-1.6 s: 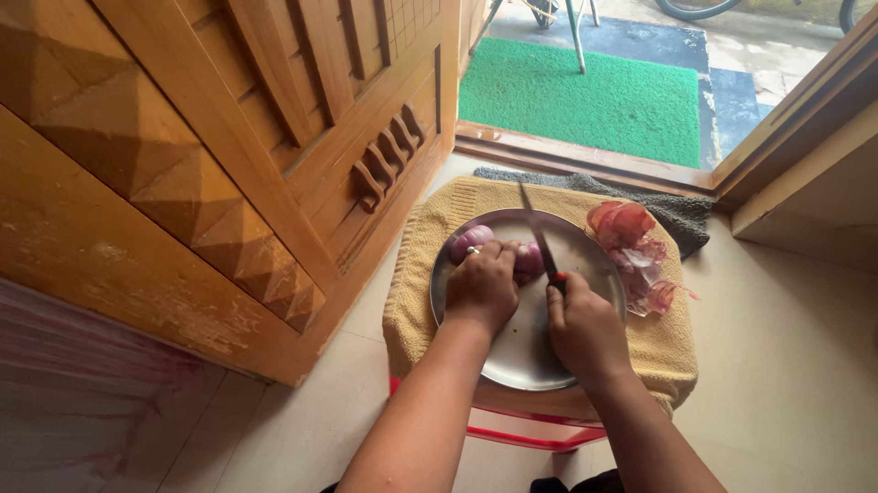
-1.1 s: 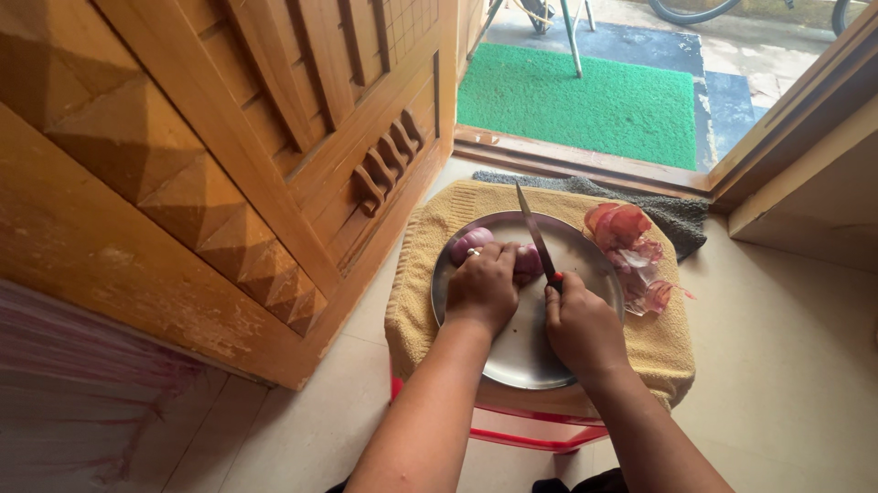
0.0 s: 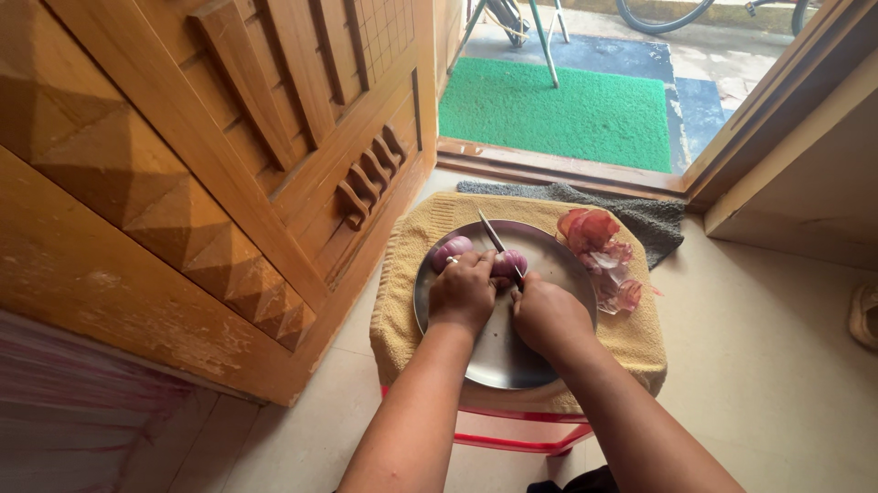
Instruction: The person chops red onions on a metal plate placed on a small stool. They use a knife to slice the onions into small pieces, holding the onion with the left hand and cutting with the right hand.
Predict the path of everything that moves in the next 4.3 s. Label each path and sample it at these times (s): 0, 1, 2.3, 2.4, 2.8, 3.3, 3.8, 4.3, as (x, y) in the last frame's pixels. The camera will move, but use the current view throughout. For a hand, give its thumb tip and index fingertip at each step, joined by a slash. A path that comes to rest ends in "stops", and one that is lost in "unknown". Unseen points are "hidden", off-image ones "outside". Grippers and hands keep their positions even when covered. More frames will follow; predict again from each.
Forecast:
kitchen knife with red and black handle: (510, 264) (515, 259) (517, 285) (522, 277) (514, 266) (513, 262) (515, 261) (519, 279)
right hand: (518, 292)/(530, 291) (520, 288)/(532, 286) (525, 315)/(541, 313) (530, 307)/(547, 306) (523, 301)/(539, 299) (522, 295)/(535, 293) (524, 293)/(537, 291) (527, 306)/(543, 306)

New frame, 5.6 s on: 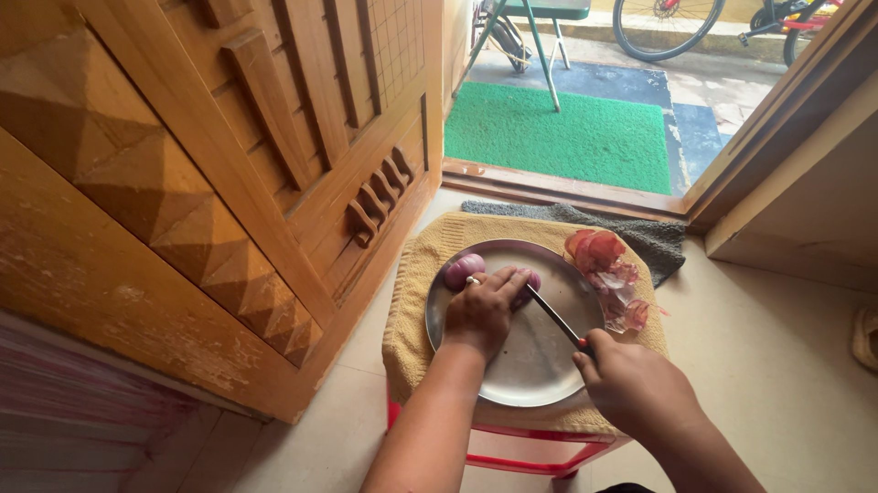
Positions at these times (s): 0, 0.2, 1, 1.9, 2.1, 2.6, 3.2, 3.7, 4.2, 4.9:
kitchen knife with red and black handle: (564, 327) (558, 320) (538, 305) (535, 296) (535, 300) (534, 300) (532, 301) (527, 300) (530, 293) (526, 290)
left hand: (512, 295)/(525, 275) (504, 298)/(519, 259) (507, 297)/(504, 281) stops
right hand: (579, 358)/(590, 355) (573, 351)/(586, 352) (548, 334)/(559, 335) (544, 323)/(558, 327) (544, 326)/(556, 329) (543, 327)/(558, 331) (540, 329)/(555, 331) (537, 327)/(550, 328) (538, 314)/(553, 320) (531, 317)/(544, 317)

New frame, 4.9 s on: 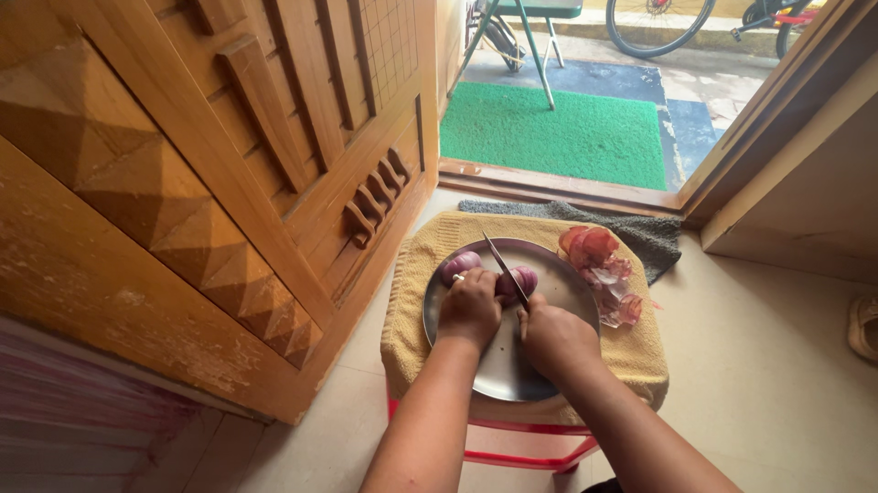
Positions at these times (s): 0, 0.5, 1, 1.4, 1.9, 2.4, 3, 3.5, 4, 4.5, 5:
left hand: (498, 298)/(494, 281) (502, 297)/(493, 286) (498, 299)/(490, 285) (499, 297)/(491, 286) (499, 297)/(491, 286) (502, 299)/(492, 288) (502, 297)/(491, 288) (502, 295)/(493, 282) (517, 297)/(499, 283) (516, 301)/(498, 284) (500, 296)/(499, 285)
right hand: (522, 313)/(535, 312) (518, 311)/(533, 313) (540, 319)/(556, 325) (530, 318)/(547, 324) (526, 324)/(541, 326) (525, 327)/(539, 329) (523, 319)/(539, 322) (523, 319)/(538, 321) (536, 320)/(549, 322) stops

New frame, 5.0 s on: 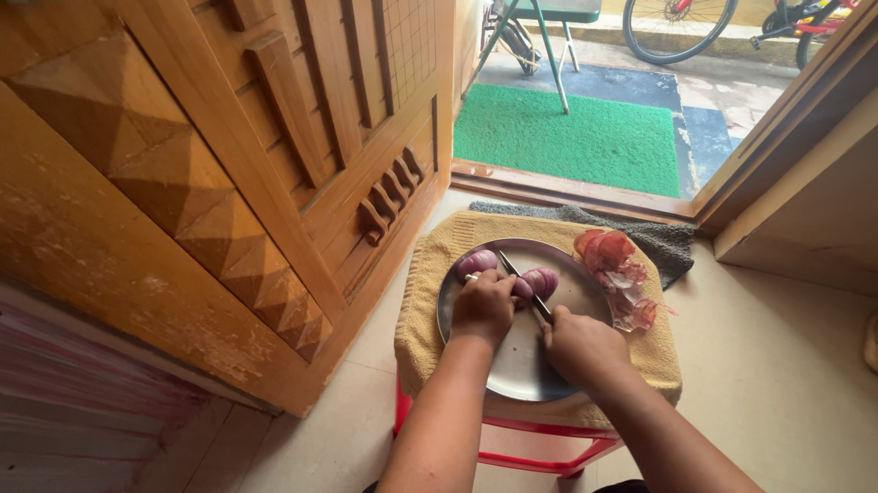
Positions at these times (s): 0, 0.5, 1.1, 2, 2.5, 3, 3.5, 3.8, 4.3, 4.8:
left hand: (516, 295)/(515, 285) (518, 293)/(514, 289) (540, 282)/(562, 270) (533, 283)/(553, 283) (529, 283)/(557, 275) (519, 304)/(556, 272) (512, 296)/(553, 274) (514, 300)/(550, 276) (515, 294)/(552, 273) (516, 302)/(553, 272)

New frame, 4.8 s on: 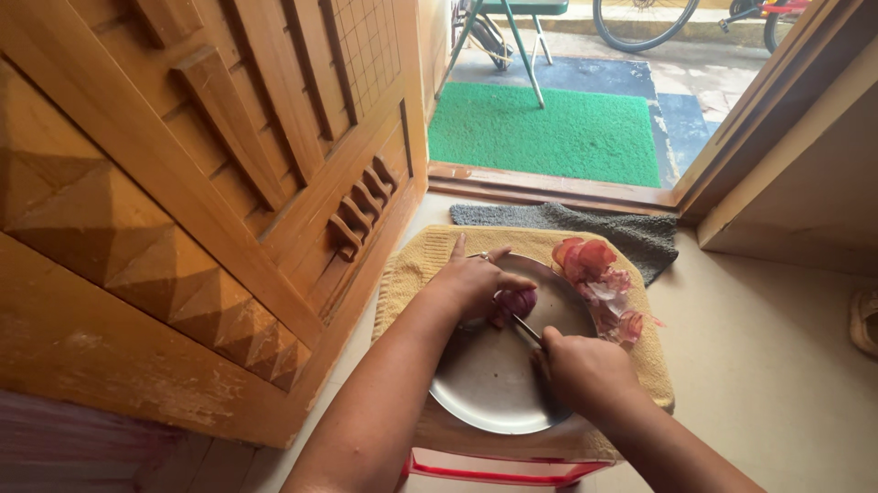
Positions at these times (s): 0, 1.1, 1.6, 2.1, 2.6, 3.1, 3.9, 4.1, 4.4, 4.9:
kitchen knife with red and black handle: (527, 329) (523, 332) (529, 331) (524, 341) (524, 342) (569, 348) (569, 315) (555, 321) (546, 316) (542, 322)
left hand: (494, 323)/(532, 287) (495, 328)/(530, 287) (493, 320)/(533, 287) (500, 331)/(535, 287) (496, 330)/(534, 290) (497, 320)/(535, 293) (521, 319)/(488, 285) (514, 330)/(503, 276) (524, 329)/(497, 289) (521, 326)/(500, 284)
right hand: (540, 352)/(555, 352) (536, 356)/(552, 357) (541, 353)/(561, 358) (543, 356)/(555, 359) (543, 360)/(553, 362) (597, 382)/(608, 379) (583, 346)/(592, 349) (568, 348)/(577, 348) (558, 342)/(570, 351) (549, 346)/(564, 354)

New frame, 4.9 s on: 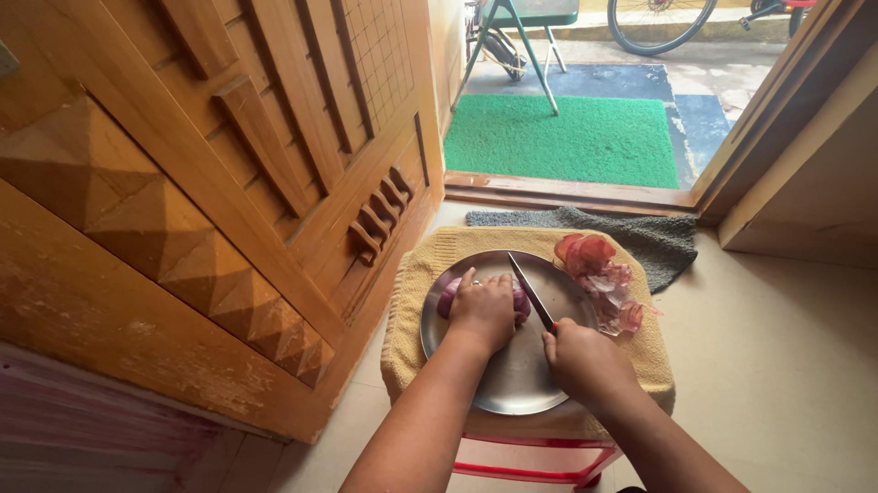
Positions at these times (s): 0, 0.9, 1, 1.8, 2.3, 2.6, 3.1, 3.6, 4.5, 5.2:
kitchen knife with red and black handle: (542, 311) (536, 313) (538, 316) (553, 306) (540, 309) (532, 304) (530, 300) (540, 318) (537, 306) (522, 295)
right hand: (547, 333)/(563, 341) (546, 342)/(558, 345) (551, 349)/(561, 351) (566, 336)/(581, 339) (543, 332)/(553, 341) (537, 328)/(551, 331) (538, 325)/(547, 326) (556, 351)/(568, 353) (545, 329)/(558, 333) (526, 320)/(542, 321)

